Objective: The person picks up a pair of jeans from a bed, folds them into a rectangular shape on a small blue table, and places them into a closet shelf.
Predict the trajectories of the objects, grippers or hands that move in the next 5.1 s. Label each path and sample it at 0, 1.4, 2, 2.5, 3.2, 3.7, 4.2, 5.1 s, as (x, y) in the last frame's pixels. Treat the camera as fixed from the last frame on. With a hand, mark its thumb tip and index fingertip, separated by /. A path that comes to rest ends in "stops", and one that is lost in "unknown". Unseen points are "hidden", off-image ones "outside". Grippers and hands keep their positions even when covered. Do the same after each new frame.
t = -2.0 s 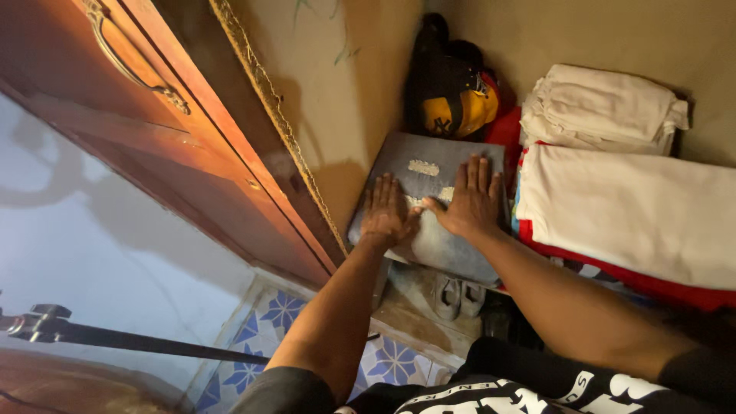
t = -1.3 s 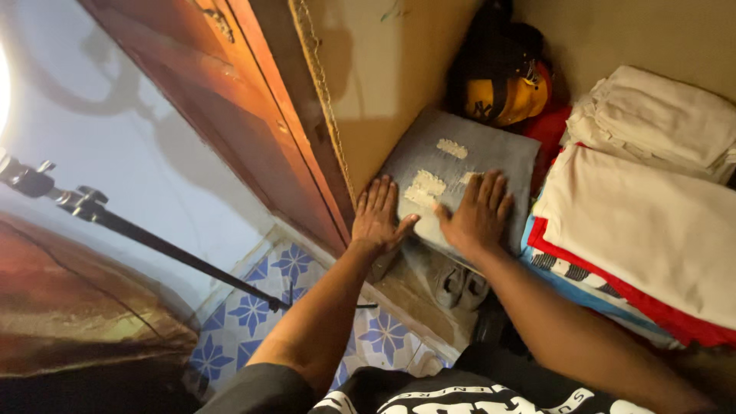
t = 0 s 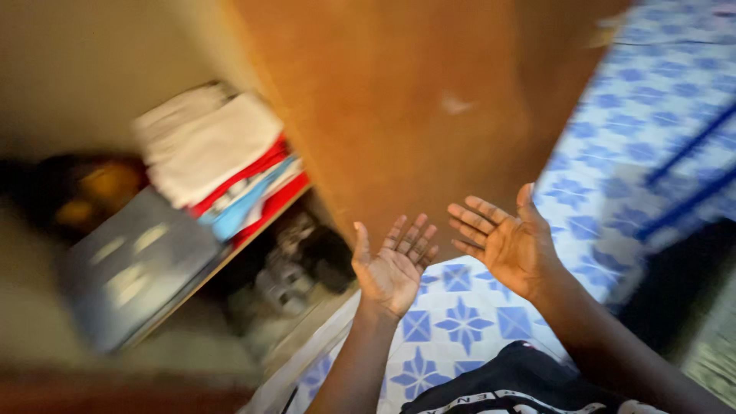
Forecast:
left hand: (355, 226)/(406, 217) outside outside outside outside outside outside outside
right hand: (533, 186)/(466, 202) outside outside outside outside outside outside outside

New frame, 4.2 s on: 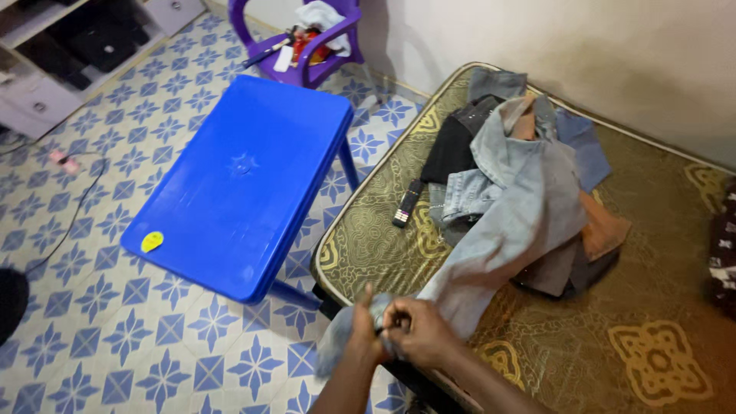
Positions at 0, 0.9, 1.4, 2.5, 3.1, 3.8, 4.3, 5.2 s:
faded light blue jeans: (489, 247) outside outside outside outside outside outside outside
left hand: (368, 286)/(398, 302) outside outside outside outside outside outside outside
right hand: (387, 335)/(388, 329) outside outside outside outside outside outside outside

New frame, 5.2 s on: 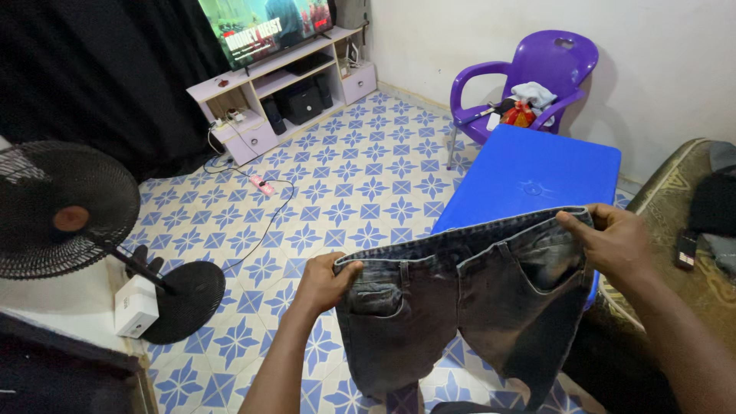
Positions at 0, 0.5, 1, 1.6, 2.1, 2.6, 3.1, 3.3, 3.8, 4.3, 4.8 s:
faded light blue jeans: (460, 305) (447, 311) (446, 299) (426, 293) (424, 299) (427, 317) (426, 313) (421, 301) (411, 293) (405, 322) (403, 316)
left hand: (360, 266)/(352, 272) (357, 274)/(353, 277) (355, 249)/(347, 259) (332, 240)/(327, 238) (327, 243)/(320, 244) (332, 264)/(327, 256) (330, 255)/(323, 256) (332, 245)/(322, 264) (372, 230)/(363, 249) (402, 230)/(402, 240) (409, 238)/(410, 241)
right hand: (565, 221)/(570, 226) (549, 244)/(552, 240) (551, 219)/(566, 218) (533, 210)/(548, 203) (528, 213)/(541, 207) (537, 237)/(558, 242) (521, 224)/(542, 234) (506, 214)/(528, 226) (443, 214)/(462, 224) (409, 221)/(425, 231) (411, 220)/(415, 226)

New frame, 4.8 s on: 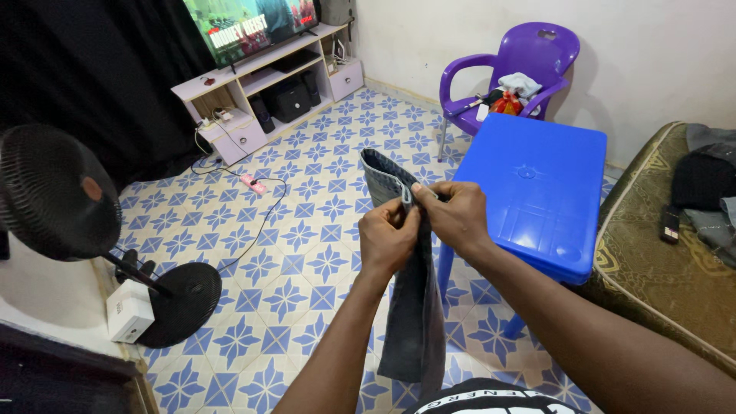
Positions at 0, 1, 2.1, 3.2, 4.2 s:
faded light blue jeans: (412, 276) (413, 269) (414, 274) (426, 285) (394, 291)
left hand: (415, 203)/(415, 207) (359, 208)/(365, 206) (382, 220)/(374, 212) (403, 229)/(413, 213) (397, 230)/(392, 205)
right hand: (417, 186)/(420, 194) (437, 207)/(436, 199) (450, 192)/(449, 192) (437, 217)/(436, 209) (462, 293)/(462, 293)

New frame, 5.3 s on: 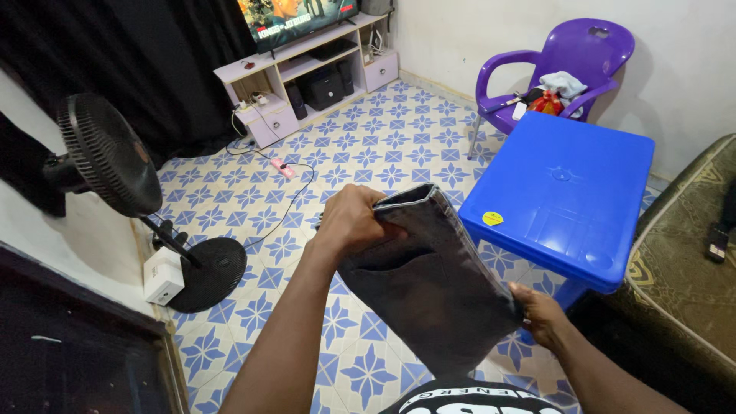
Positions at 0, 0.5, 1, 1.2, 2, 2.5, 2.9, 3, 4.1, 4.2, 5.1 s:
faded light blue jeans: (425, 287) (429, 290) (428, 292) (425, 287) (427, 295) (418, 303) (427, 284) (431, 283) (478, 285) (488, 283) (569, 248)
left hand: (399, 238)/(397, 210) (402, 231)/(400, 209) (404, 234)/(400, 212) (401, 232)/(399, 208) (410, 238)/(408, 219) (425, 252)/(417, 230) (384, 236)/(379, 208) (387, 238)/(379, 208) (441, 225)/(439, 229) (450, 221)/(453, 220) (520, 179)/(521, 179)
right hand: (515, 286)/(507, 290) (514, 307)/(513, 288) (517, 312)/(519, 308) (515, 312)/(516, 308) (523, 323)/(526, 318) (440, 266)/(439, 243) (457, 232)/(456, 224) (461, 229)/(461, 222) (538, 213)/(541, 204) (553, 214)/(557, 204) (620, 203)/(622, 193)

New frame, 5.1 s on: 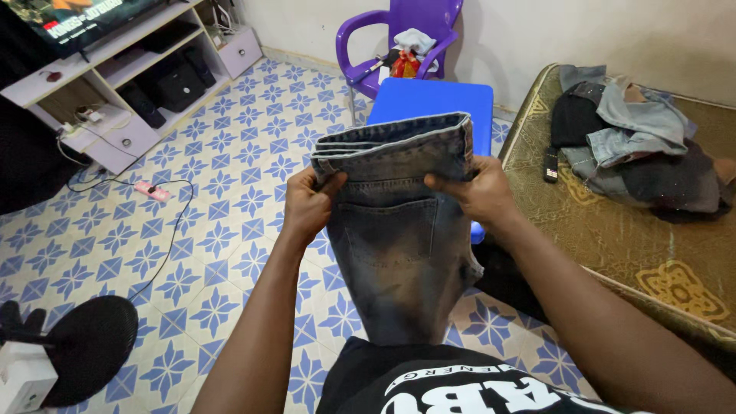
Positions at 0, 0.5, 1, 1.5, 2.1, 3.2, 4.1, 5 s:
faded light blue jeans: (400, 236) (405, 142) (411, 128) (435, 101) (432, 151) (431, 131) (429, 147) (431, 145)
left hand: (343, 175)/(345, 174) (363, 66)/(356, 78) (382, 92)/(385, 89) (408, 39)/(408, 35) (409, 117)/(402, 118) (399, 116)/(387, 114) (400, 126)/(389, 132) (396, 126)/(390, 129)
right hand: (429, 182)/(432, 169) (437, 79)/(453, 74) (447, 58)/(455, 57) (471, 11)/(482, 10) (453, 110)/(464, 109) (460, 106)/(472, 109) (459, 125)/(477, 124) (465, 119)/(471, 126)

